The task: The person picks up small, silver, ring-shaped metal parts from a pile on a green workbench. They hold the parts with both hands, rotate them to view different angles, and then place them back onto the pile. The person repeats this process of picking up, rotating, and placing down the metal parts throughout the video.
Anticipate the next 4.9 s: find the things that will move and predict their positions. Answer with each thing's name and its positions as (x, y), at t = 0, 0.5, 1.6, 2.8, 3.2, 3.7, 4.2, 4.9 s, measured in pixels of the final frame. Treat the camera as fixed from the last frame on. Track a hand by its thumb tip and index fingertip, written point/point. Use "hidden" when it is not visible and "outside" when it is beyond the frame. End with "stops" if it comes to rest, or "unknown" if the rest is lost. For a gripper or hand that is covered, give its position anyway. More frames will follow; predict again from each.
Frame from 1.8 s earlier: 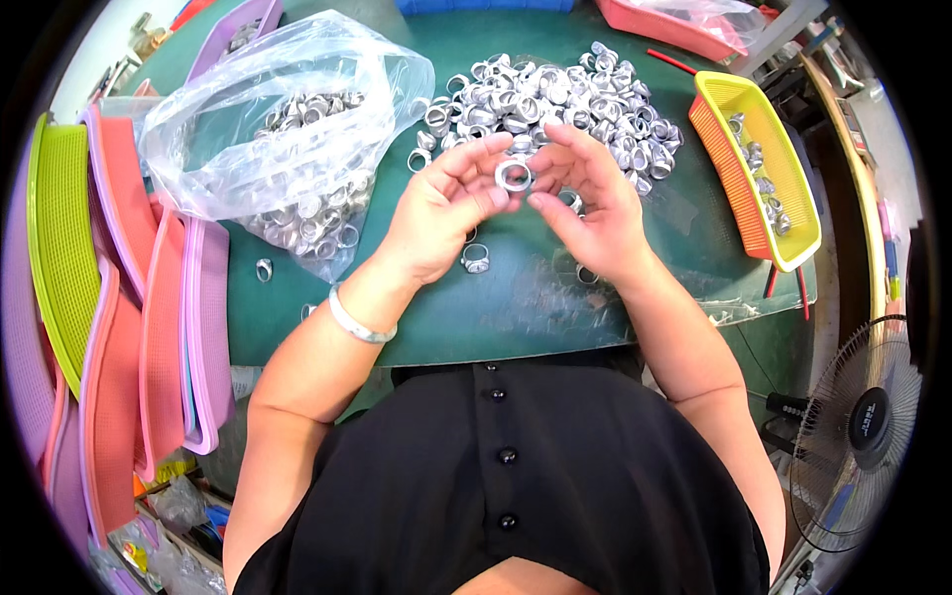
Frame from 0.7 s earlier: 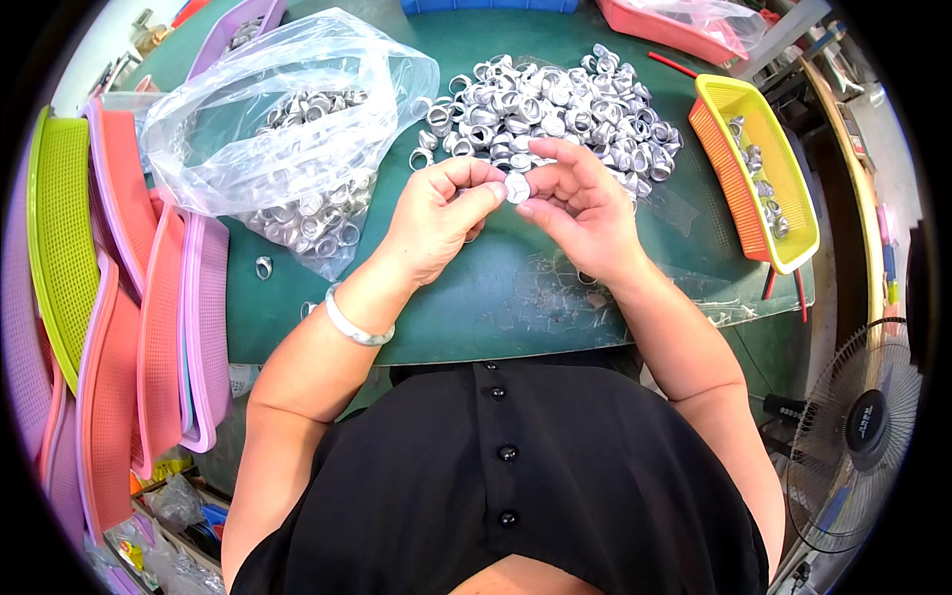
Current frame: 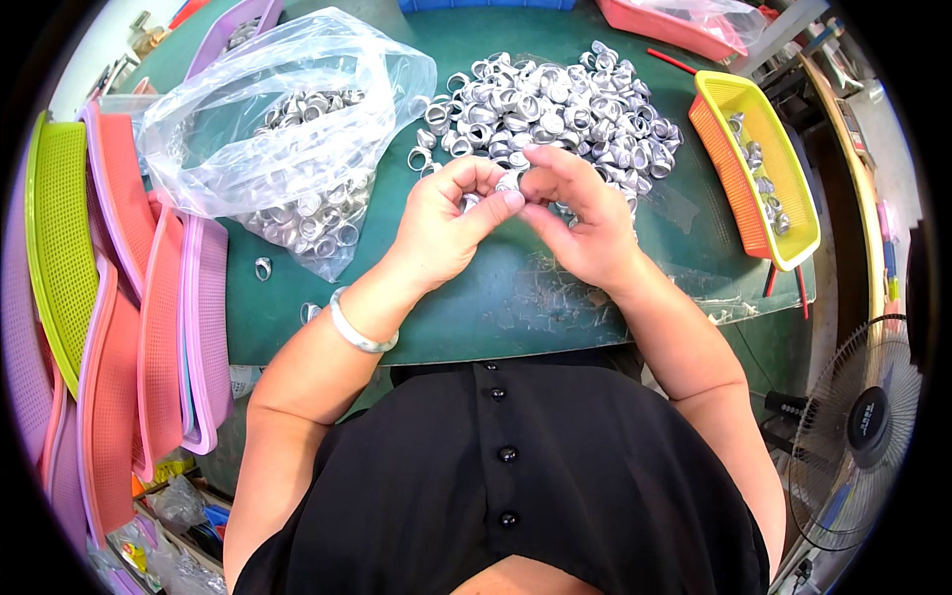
silver metal ring: hidden (472, 217) hidden (431, 182) (446, 190) (465, 201) stops
silver metal ring: (510, 183) (517, 184) (514, 182) (430, 163) hidden hidden hidden hidden
silver metal ring: (464, 229) (464, 229) (464, 229) (464, 229) (485, 223) (516, 180) stops
left hand: (516, 197)/(510, 193) (491, 180)/(507, 181) (503, 185)/(512, 165) (419, 136)/(430, 128) (453, 150)/(460, 137) (515, 208)/(512, 169) (514, 207)/(515, 173) (508, 202)/(512, 173)
right hand: (528, 210)/(526, 152) (544, 188)/(543, 126) (534, 197)/(540, 134) (498, 253)/(469, 203) (505, 240)/(482, 197) (526, 206)/(535, 141) (525, 206)/(541, 128) (528, 204)/(549, 127)

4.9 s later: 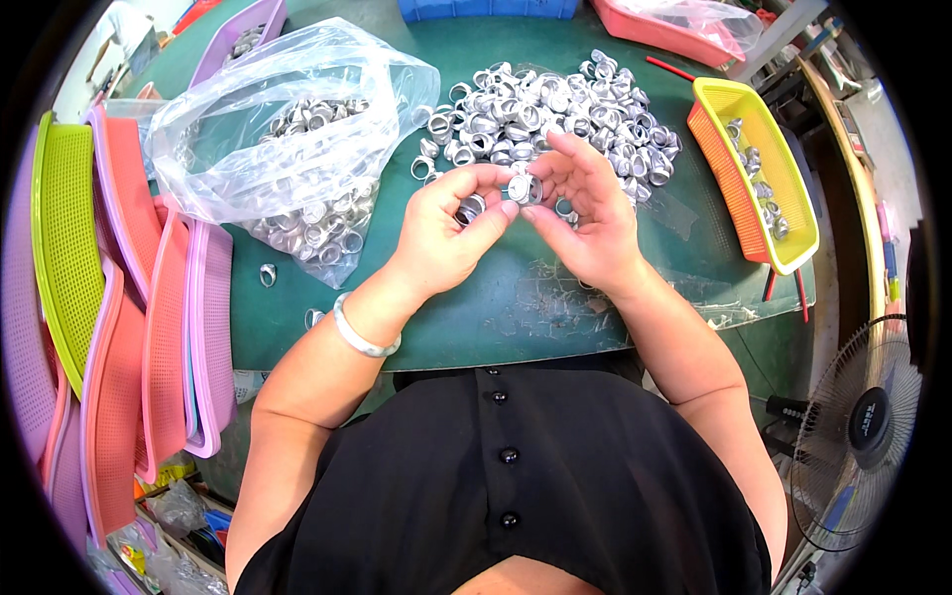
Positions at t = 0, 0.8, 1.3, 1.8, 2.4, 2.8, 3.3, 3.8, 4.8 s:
silver metal ring: (469, 211) hidden hidden hidden (443, 197) hidden hidden hidden hidden
silver metal ring: (524, 189) (525, 197) (522, 191) (520, 191) (440, 167) hidden hidden hidden hidden
silver metal ring: hidden hidden hidden hidden hidden (503, 201) (512, 178) (520, 197) (523, 188)
left hand: (509, 210)/(513, 182) (505, 190)/(518, 199) (514, 204)/(521, 180) (512, 207)/(520, 176) (412, 137)/(441, 145) (436, 147)/(450, 149) (514, 208)/(509, 177) (515, 224)/(518, 182) (514, 216)/(514, 182)
right hand: (529, 212)/(549, 137) (530, 217)/(545, 140) (531, 210)/(554, 133) (531, 210)/(556, 133) (505, 227)/(486, 177) (516, 220)/(496, 177) (528, 216)/(527, 156) (530, 217)/(539, 138) (531, 214)/(548, 132)

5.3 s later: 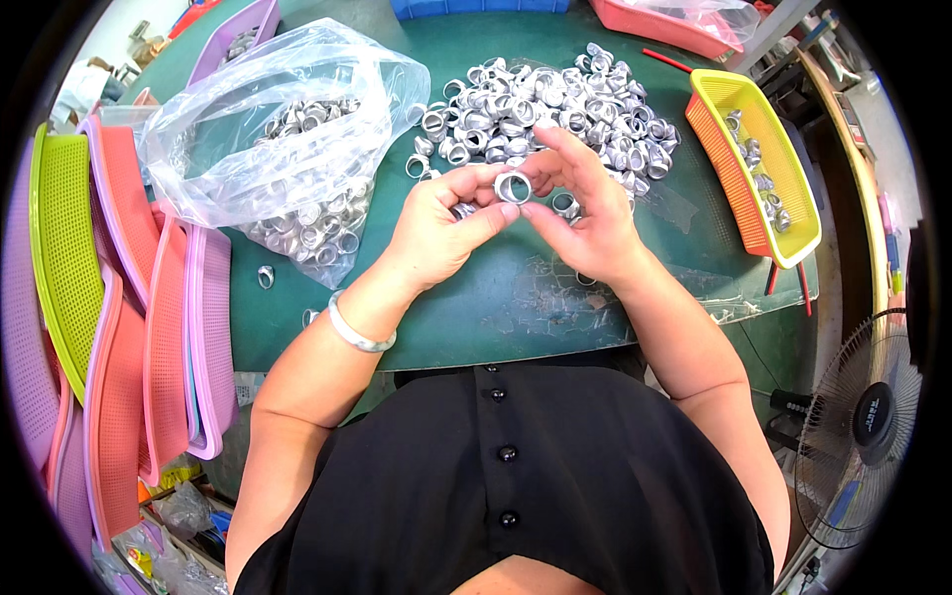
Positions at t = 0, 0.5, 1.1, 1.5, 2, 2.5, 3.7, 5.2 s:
left hand: (512, 212)/(516, 175) (499, 205)/(503, 180) (502, 199)/(512, 180) (502, 199)/(515, 175) (506, 217)/(503, 147) (503, 211)/(502, 147) (486, 153)/(435, 100) (516, 200)/(518, 162)
right hand: (527, 208)/(539, 129) (520, 221)/(533, 132) (523, 218)/(538, 131) (526, 213)/(540, 129) (531, 204)/(543, 126) (536, 197)/(548, 128) (532, 202)/(518, 152) (536, 201)/(530, 151)

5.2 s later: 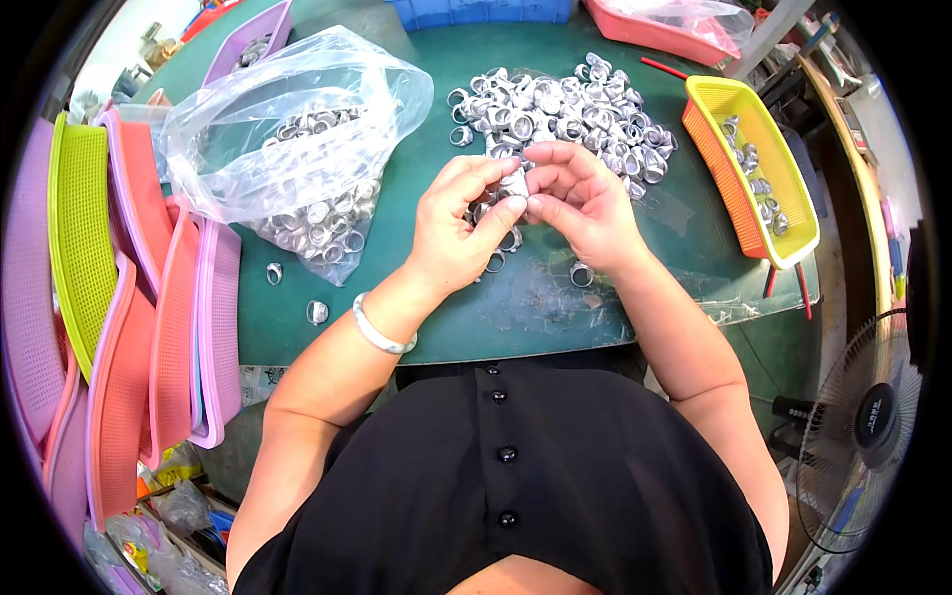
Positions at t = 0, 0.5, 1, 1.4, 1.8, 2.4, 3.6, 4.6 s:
silver metal ring: (513, 184) (513, 193) (514, 194) (514, 196) (515, 196) (513, 184) (479, 184) hidden
silver metal ring: hidden hidden hidden hidden hidden hidden (507, 238) (512, 218)
left hand: (514, 202)/(515, 165) (515, 213)/(491, 134) (514, 214)/(490, 134) (513, 216)/(493, 137) (512, 217)/(494, 138) (513, 209)/(515, 165) (482, 189)/(494, 157) (499, 216)/(504, 206)
right hand: (533, 202)/(526, 155) (531, 215)/(525, 146) (531, 215)/(525, 143) (530, 215)/(527, 142) (530, 214)/(527, 141) (532, 203)/(550, 123) (534, 211)/(526, 163) (521, 243)/(509, 168)

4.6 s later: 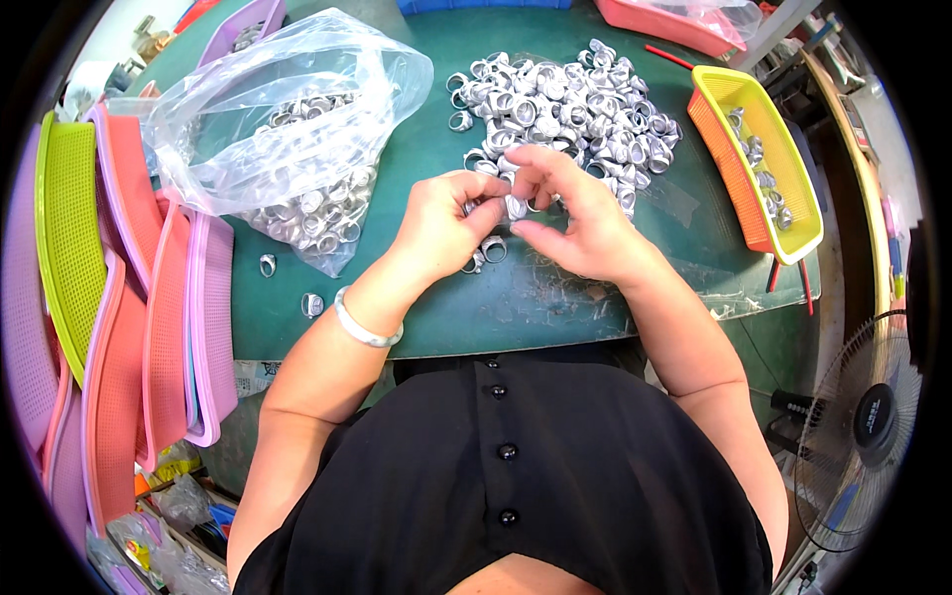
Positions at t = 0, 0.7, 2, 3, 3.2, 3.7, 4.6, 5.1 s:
silver metal ring: (515, 207) (518, 192) (517, 193) (519, 186) (519, 186) (518, 182) (451, 179) hidden
silver metal ring: hidden hidden hidden hidden hidden hidden (499, 216) (507, 196)
left hand: (500, 204)/(505, 194) (492, 188)/(496, 171) (500, 198)/(511, 204) (503, 181)/(512, 185) (505, 184)/(510, 184) (512, 199)/(510, 167) (435, 151)/(460, 149) (492, 173)/(496, 170)
right hand: (524, 233)/(512, 155) (522, 218)/(529, 132) (522, 215)/(529, 130) (528, 208)/(539, 123) (528, 209)/(538, 123) (531, 201)/(557, 109) (521, 224)/(500, 183) (531, 206)/(521, 148)

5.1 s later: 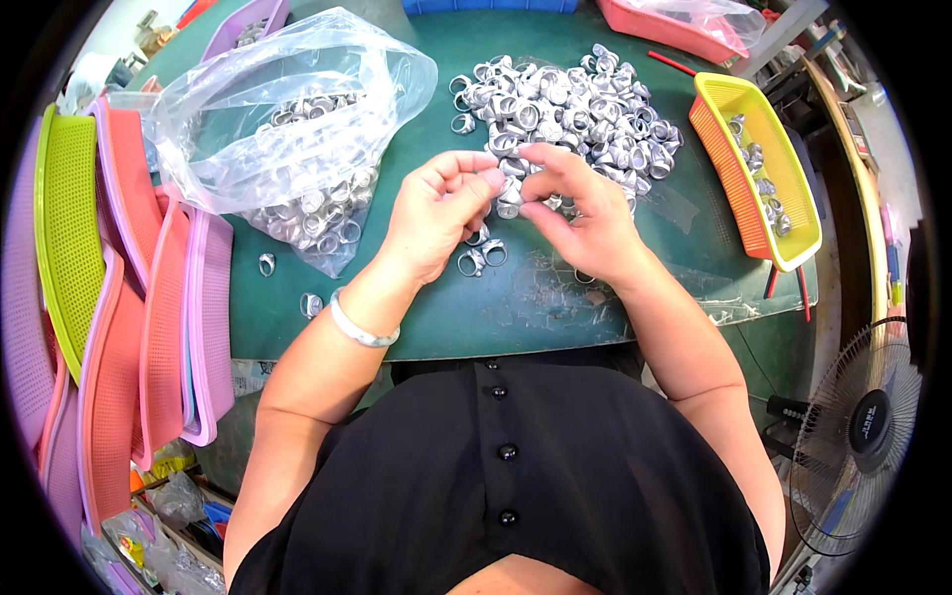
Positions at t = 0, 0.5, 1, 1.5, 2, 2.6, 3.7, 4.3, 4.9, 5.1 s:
left hand: (494, 177)/(498, 173) (517, 214)/(509, 177) (523, 215)/(515, 178) (507, 202)/(517, 170) (507, 196)/(521, 168) (511, 195)/(528, 174) (494, 183)/(505, 173) (505, 192)/(511, 178) (490, 177)/(496, 178) (491, 179)/(500, 178)
right hand: (532, 210)/(524, 152) (529, 210)/(538, 130) (529, 212)/(541, 131) (538, 201)/(548, 129) (531, 204)/(542, 132) (530, 206)/(532, 142) (610, 201)/(597, 159) (530, 182)/(519, 137) (515, 197)/(507, 133) (515, 195)/(513, 129)

